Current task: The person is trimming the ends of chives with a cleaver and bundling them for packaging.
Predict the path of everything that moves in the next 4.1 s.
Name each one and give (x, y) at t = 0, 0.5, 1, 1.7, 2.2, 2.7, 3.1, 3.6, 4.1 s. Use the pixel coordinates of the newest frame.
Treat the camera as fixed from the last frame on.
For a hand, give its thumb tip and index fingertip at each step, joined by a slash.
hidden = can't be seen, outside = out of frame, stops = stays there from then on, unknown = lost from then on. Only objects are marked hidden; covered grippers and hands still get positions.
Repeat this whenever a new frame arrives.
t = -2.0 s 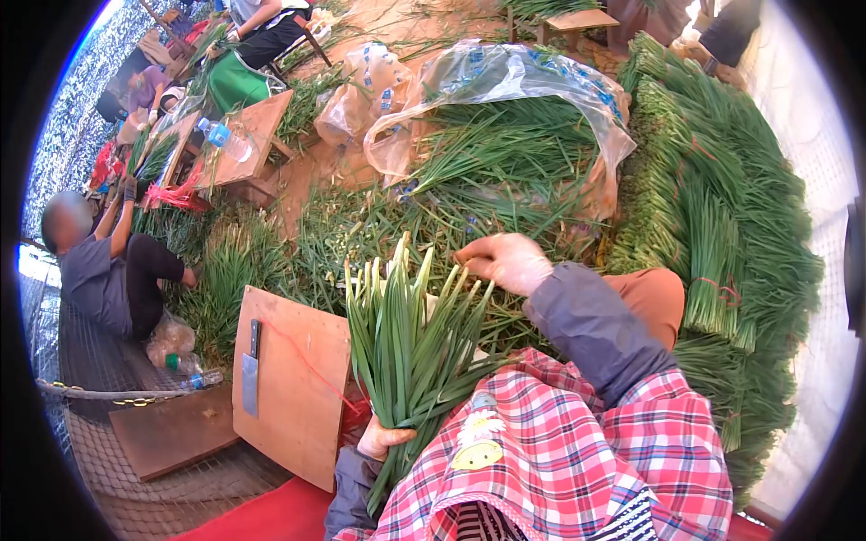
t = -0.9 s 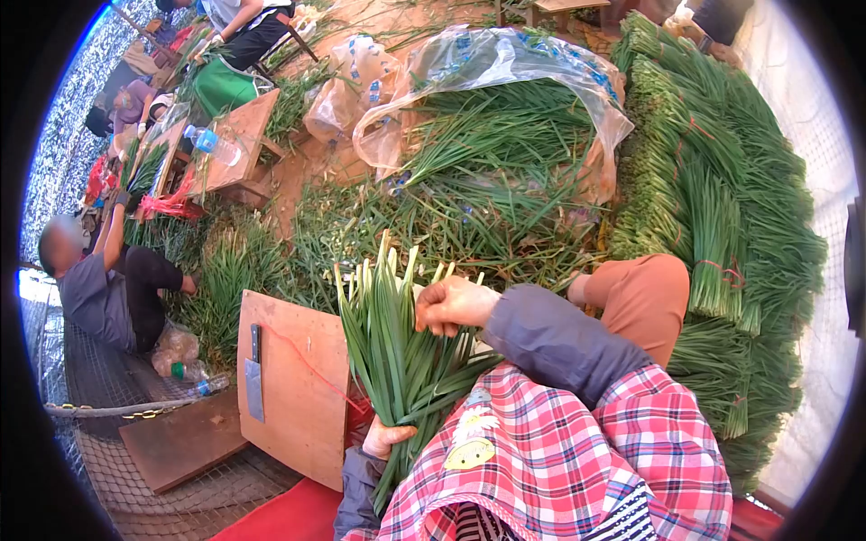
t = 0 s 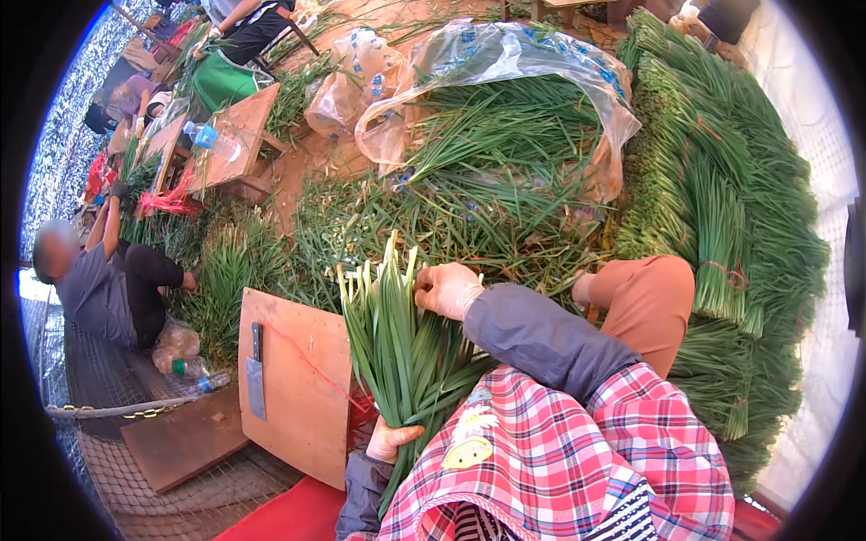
bunch of green chives: (403, 349) (399, 352) (410, 332) (415, 331) (384, 359) (402, 354) (395, 350) (377, 353) (386, 360)
left hand: (419, 431)/(419, 394) (406, 431)/(411, 391) (441, 427)/(426, 382) (428, 425)/(436, 384) (399, 439)/(410, 404) (412, 432)/(419, 396) (402, 433)/(436, 396) (391, 439)/(419, 408) (405, 450)/(408, 409)
right hand: (419, 301)/(419, 292) (544, 300)/(556, 293) (451, 304)/(418, 292) (459, 203)/(436, 214) (483, 288)/(494, 317) (437, 325)/(446, 329) (447, 291)/(450, 292) (468, 320)/(467, 314) (483, 306)/(476, 288)

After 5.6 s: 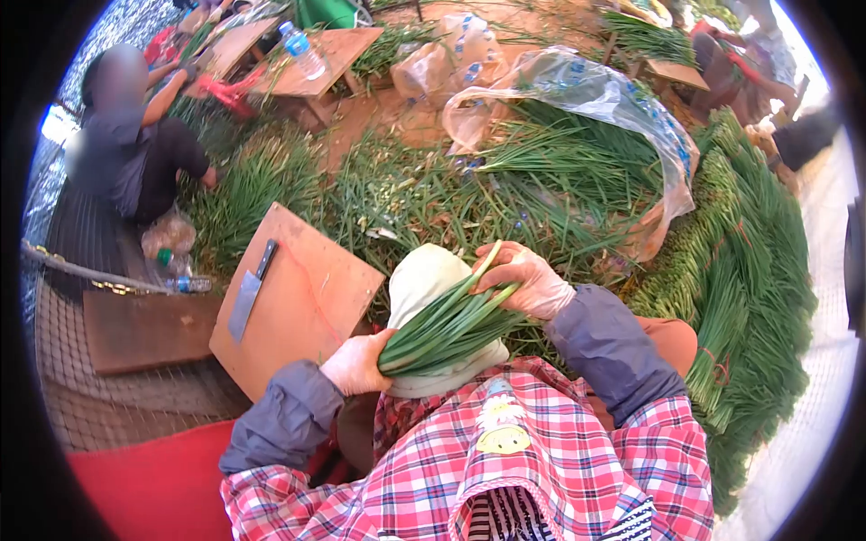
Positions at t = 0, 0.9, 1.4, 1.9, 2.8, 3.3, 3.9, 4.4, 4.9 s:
bunch of green chives: (440, 331) (450, 326) (451, 333) (454, 328) (450, 327) (447, 350) (455, 315) (453, 300) (504, 324)
left hand: (393, 380)/(401, 337) (399, 383)/(399, 334) (399, 385)/(401, 335) (398, 389)/(396, 335) (402, 388)/(393, 333) (389, 380)/(416, 337) (401, 382)/(396, 329) (431, 388)/(416, 337) (456, 403)/(445, 326)
right hand: (488, 306)/(480, 291) (502, 294)/(493, 256) (503, 316)/(494, 293) (586, 253)/(591, 250) (594, 250)/(592, 246) (488, 303)/(488, 295) (543, 336)/(538, 306) (551, 302)/(501, 270) (570, 272)/(536, 222)

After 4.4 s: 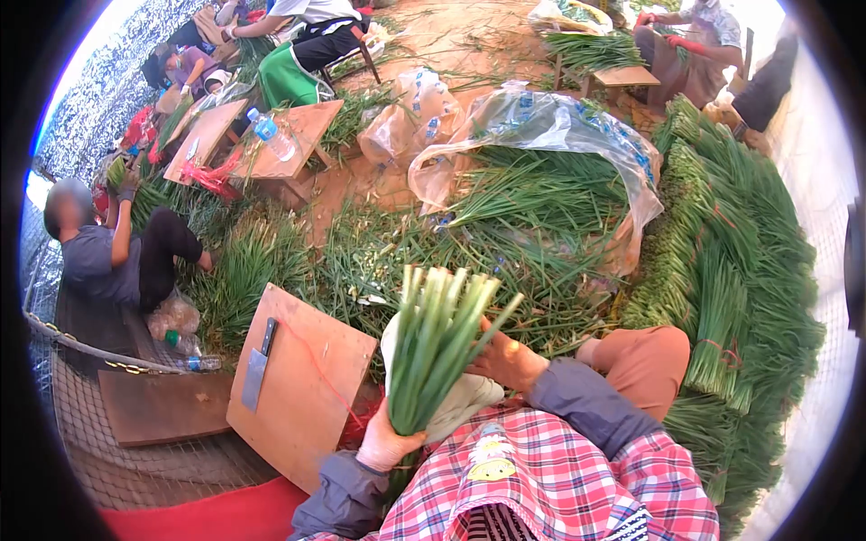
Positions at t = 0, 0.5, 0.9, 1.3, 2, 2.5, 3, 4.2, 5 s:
bunch of green chives: (433, 354) (476, 369) (490, 371) (498, 381) (519, 344) (635, 218) (525, 117) (528, 222) (607, 173)
left hand: (428, 434)/(407, 392) (449, 444)/(429, 379) (472, 376)/(449, 322) (487, 370)/(494, 342) (462, 364)/(463, 355) (396, 337)/(385, 305) (276, 347)/(264, 326) (334, 245)/(345, 239) (425, 282)/(420, 253)
right hand: (518, 342)/(473, 319) (521, 314)/(489, 273) (587, 314)/(516, 274) (518, 328)/(514, 282) (607, 257)/(604, 221) (699, 91)/(701, 75) outside (697, 58)/(684, 50) (750, 90)/(746, 74)

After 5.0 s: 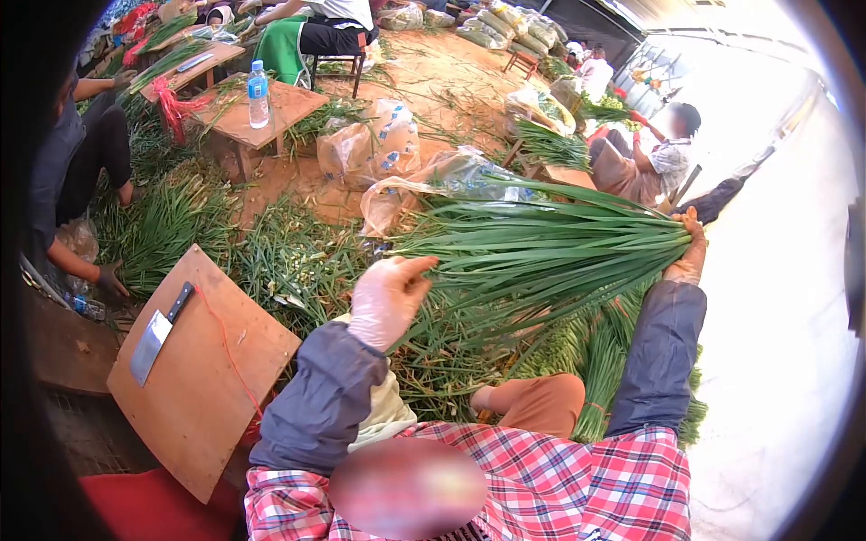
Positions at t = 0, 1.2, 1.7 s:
left hand: (426, 286)/(432, 260) (446, 271)/(434, 260) (508, 303)/(502, 302)
right hand: (686, 218)/(687, 207) (684, 225)/(683, 218) (675, 219)/(671, 215)

